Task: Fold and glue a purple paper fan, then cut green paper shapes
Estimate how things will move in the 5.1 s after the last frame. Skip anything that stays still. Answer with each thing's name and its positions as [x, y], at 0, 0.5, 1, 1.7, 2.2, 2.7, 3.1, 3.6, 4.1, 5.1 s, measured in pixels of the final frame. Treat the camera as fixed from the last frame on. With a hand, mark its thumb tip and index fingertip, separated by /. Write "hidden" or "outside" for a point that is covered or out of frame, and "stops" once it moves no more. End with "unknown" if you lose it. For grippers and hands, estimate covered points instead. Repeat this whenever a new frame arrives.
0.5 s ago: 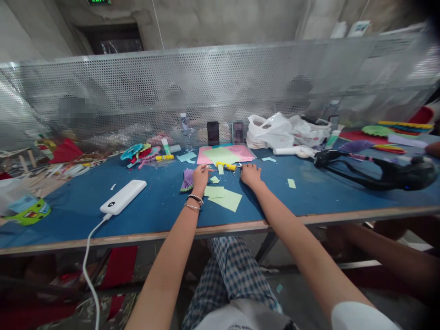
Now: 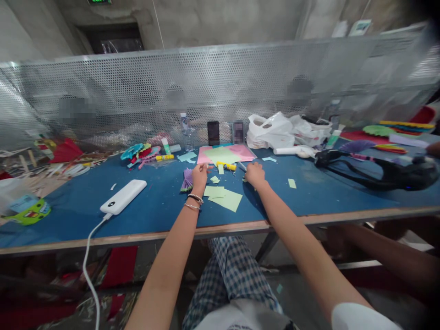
white-handled scissors: [244, 168] [234, 163] [221, 173] [221, 173] [221, 172] stops
small green paper piece: [210, 166] [207, 161] [209, 160] [211, 160] [211, 161] [213, 161] [216, 165] stops
left hand: [208, 163]/[208, 164] [206, 161]/[206, 161] [209, 160]/[210, 160] [210, 161]/[211, 160] [211, 160]/[213, 159] [212, 159]/[215, 158] [218, 164]/[223, 164] stops
right hand: [244, 171]/[248, 167] [230, 166]/[231, 161] [217, 177]/[216, 174] [218, 177]/[214, 175] [217, 178]/[214, 175] [219, 181]/[216, 176] [218, 177]/[218, 179] [218, 175]/[219, 179] stops

